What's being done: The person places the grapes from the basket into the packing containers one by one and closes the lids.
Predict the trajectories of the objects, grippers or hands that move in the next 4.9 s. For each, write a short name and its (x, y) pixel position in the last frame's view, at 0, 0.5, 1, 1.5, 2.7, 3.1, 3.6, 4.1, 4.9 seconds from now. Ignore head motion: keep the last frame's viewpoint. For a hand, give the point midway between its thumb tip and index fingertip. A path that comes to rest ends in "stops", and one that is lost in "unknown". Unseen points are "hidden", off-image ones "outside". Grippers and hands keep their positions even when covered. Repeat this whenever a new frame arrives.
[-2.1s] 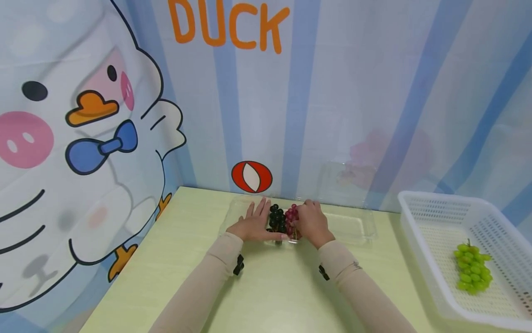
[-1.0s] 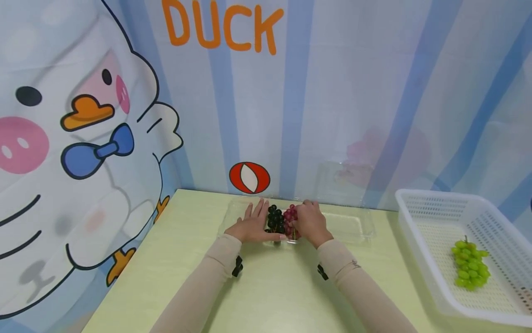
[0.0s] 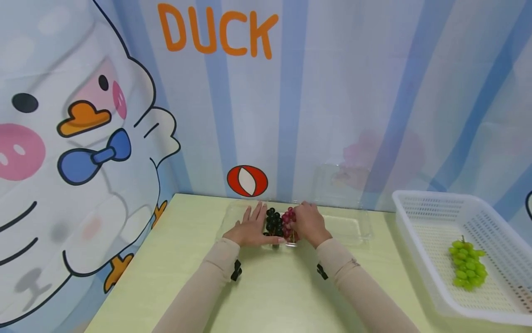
right hand: (289, 219) (292, 203) (296, 202) stops

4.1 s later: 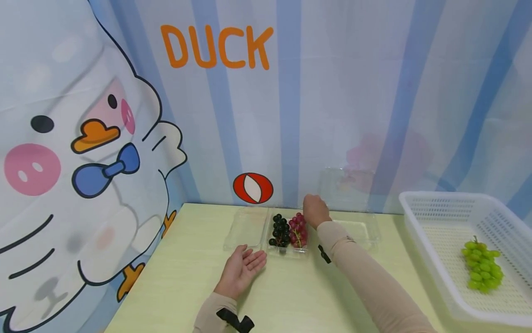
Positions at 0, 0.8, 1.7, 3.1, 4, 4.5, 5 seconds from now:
left hand: (250, 240) (245, 237) (242, 225) (264, 219) (277, 223) (279, 224) (282, 222)

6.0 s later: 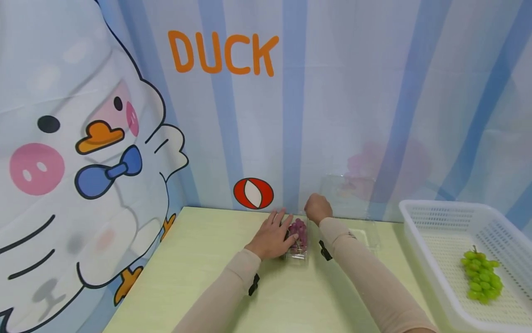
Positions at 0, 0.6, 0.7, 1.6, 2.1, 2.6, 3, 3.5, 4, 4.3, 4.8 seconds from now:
right hand: (303, 206) (302, 205) (302, 205) (304, 205) (304, 209) (301, 222) (300, 234) (306, 233) (305, 238) stops

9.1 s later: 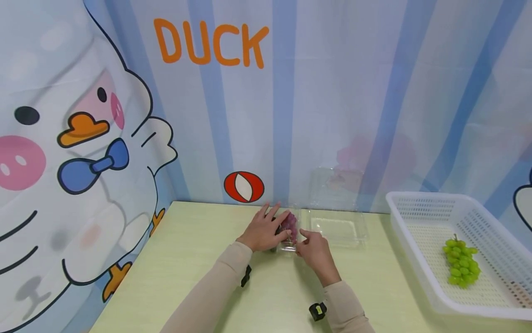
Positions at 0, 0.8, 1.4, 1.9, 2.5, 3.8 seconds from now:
right hand: (296, 232) (298, 232) (306, 230) (319, 230) (337, 227) (407, 218)

